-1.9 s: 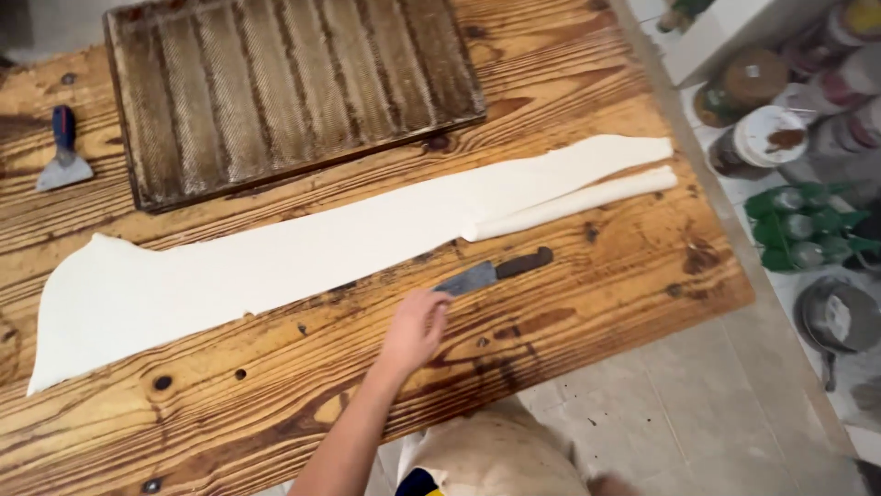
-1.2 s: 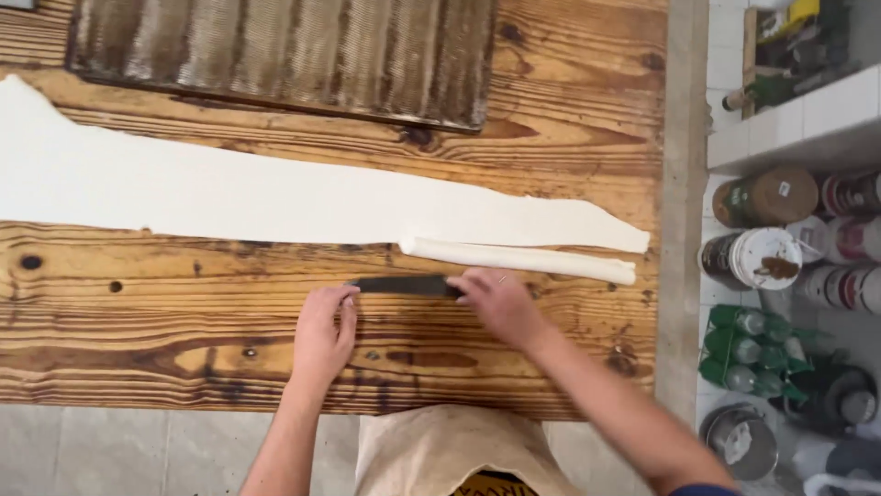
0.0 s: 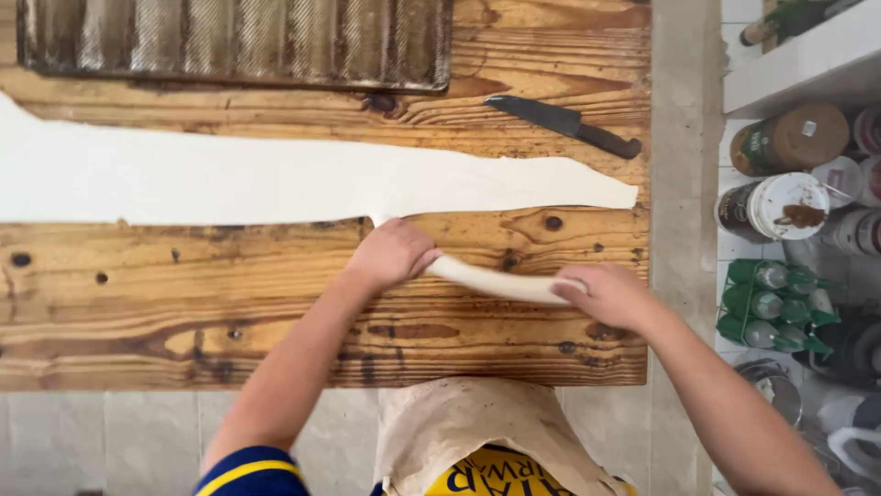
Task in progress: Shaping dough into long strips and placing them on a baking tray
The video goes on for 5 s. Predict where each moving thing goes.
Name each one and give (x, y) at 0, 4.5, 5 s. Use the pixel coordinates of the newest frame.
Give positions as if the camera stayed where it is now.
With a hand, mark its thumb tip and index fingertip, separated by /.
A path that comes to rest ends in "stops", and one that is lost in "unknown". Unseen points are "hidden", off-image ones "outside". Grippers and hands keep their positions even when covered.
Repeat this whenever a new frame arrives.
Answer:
rolled dough strip: (485, 281) (418, 324) (411, 308)
left hand: (440, 257)/(424, 253) (375, 328)/(356, 284) (365, 287)/(340, 242)

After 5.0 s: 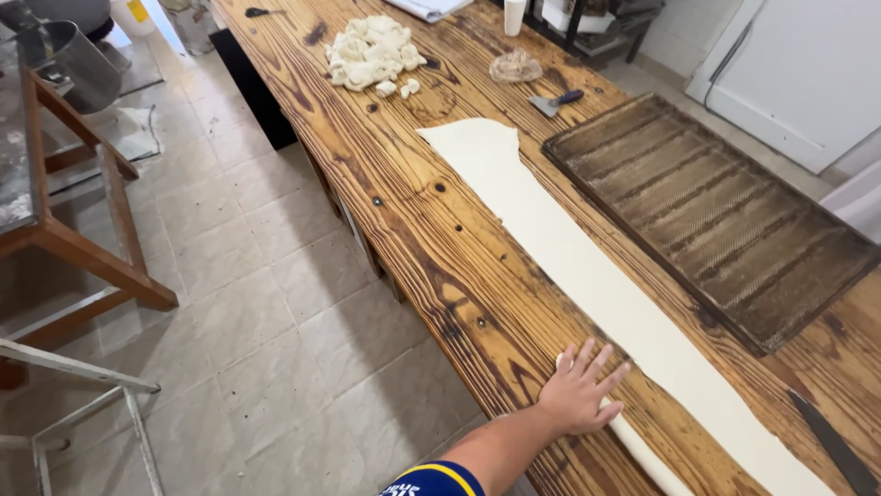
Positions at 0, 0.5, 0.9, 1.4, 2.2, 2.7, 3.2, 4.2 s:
rolled dough strip: (644, 455) (695, 484) (675, 480) (664, 481) (702, 476) outside (699, 481) (685, 494)
left hand: (628, 403)/(630, 362) (646, 387)/(643, 342) (605, 396)/(601, 362) (576, 433)/(579, 391) outside/(674, 489) outside/(637, 448) (634, 428)/(639, 391) (685, 437)/(692, 425)

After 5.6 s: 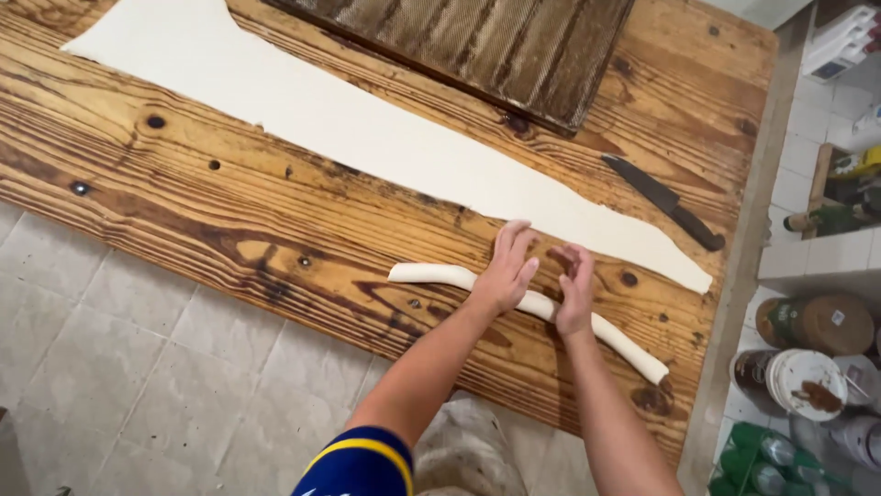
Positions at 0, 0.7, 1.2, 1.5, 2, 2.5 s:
rolled dough strip: (534, 303) (540, 323) (542, 275) (536, 261) (471, 288) (478, 270)
left hand: (534, 263)/(538, 240) (517, 313)/(521, 287) (485, 306)/(478, 261) (515, 243)/(518, 205) (381, 305)/(401, 269) (164, 256)/(165, 221)
right hand: (563, 274)/(571, 244) (559, 335)/(563, 302) (577, 343)/(602, 311) (588, 268)/(603, 235) (486, 319)/(500, 285) (370, 209)/(389, 186)

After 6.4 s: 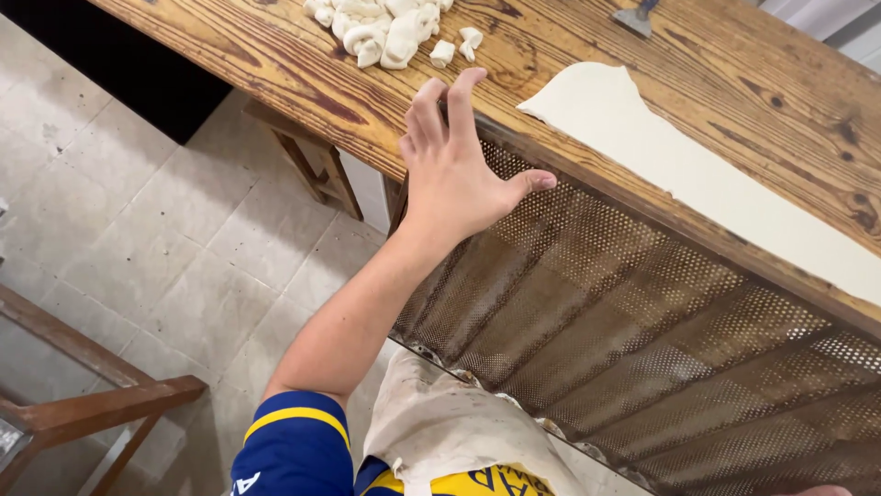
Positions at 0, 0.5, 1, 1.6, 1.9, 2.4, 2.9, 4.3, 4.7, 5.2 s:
perforated metal baking tray: (647, 338) (618, 316) (605, 310) (604, 302) (595, 296) (592, 307) (580, 314) (866, 140) (843, 140) (816, 159)
left hand: (561, 178)/(482, 76) (463, 132)/(456, 78) (460, 147)/(439, 85) (439, 123)/(453, 98) (441, 132)/(470, 92) (403, 196)/(406, 195) (390, 202)/(394, 220) (769, 68)/(739, 73) (744, 90)/(711, 86) (734, 267)/(730, 260)

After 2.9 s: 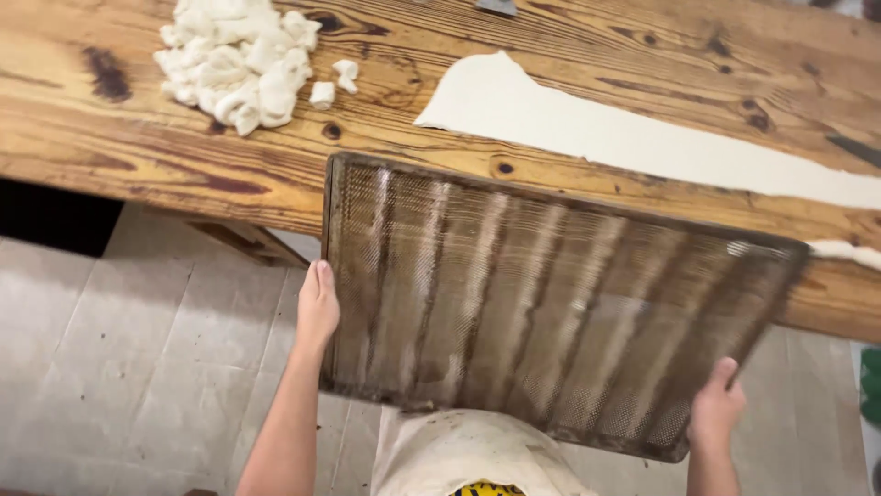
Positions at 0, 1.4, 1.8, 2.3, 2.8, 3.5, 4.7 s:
rolled dough strip: (854, 252) (854, 252) (854, 252) (854, 252) (854, 252) (845, 228) (864, 217)
perforated metal baking tray: (544, 306) (744, 49) (728, 51) (746, 64) stops
left hand: (323, 264)/(334, 277) (635, 15)/(611, 25) (622, 39)/(593, 43) (667, 207)/(662, 200) (735, 263)/(733, 247) (809, 272)/(806, 236) (856, 237)/outside
right hand: (731, 360)/(704, 375) (862, 113)/(856, 125) (842, 105)/(840, 111) (769, 208)/(740, 214) (837, 326)/(850, 308) (872, 262)/(861, 239) (880, 258)/(866, 229)

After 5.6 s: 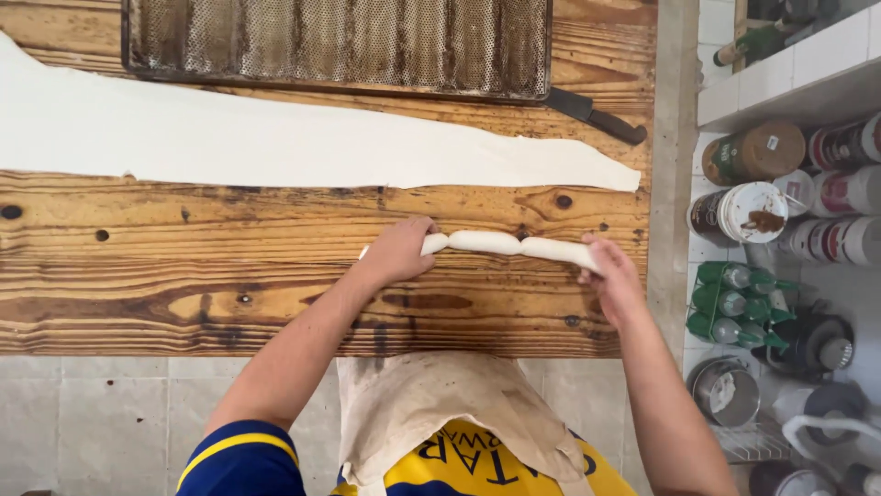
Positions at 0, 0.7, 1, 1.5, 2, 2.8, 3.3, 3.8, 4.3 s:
rolled dough strip: (485, 242) (442, 236) (289, 202) outside outside outside outside outside outside
left hand: (433, 260)/(434, 237) (421, 247)/(422, 251) (276, 235)/(293, 238) (156, 25)/(169, 34) (128, 3)/(158, 7) outside outside outside outside
right hand: (593, 247)/(588, 244) (528, 188)/(497, 182) (361, 111)/(319, 102) outside outside outside outside outside outside

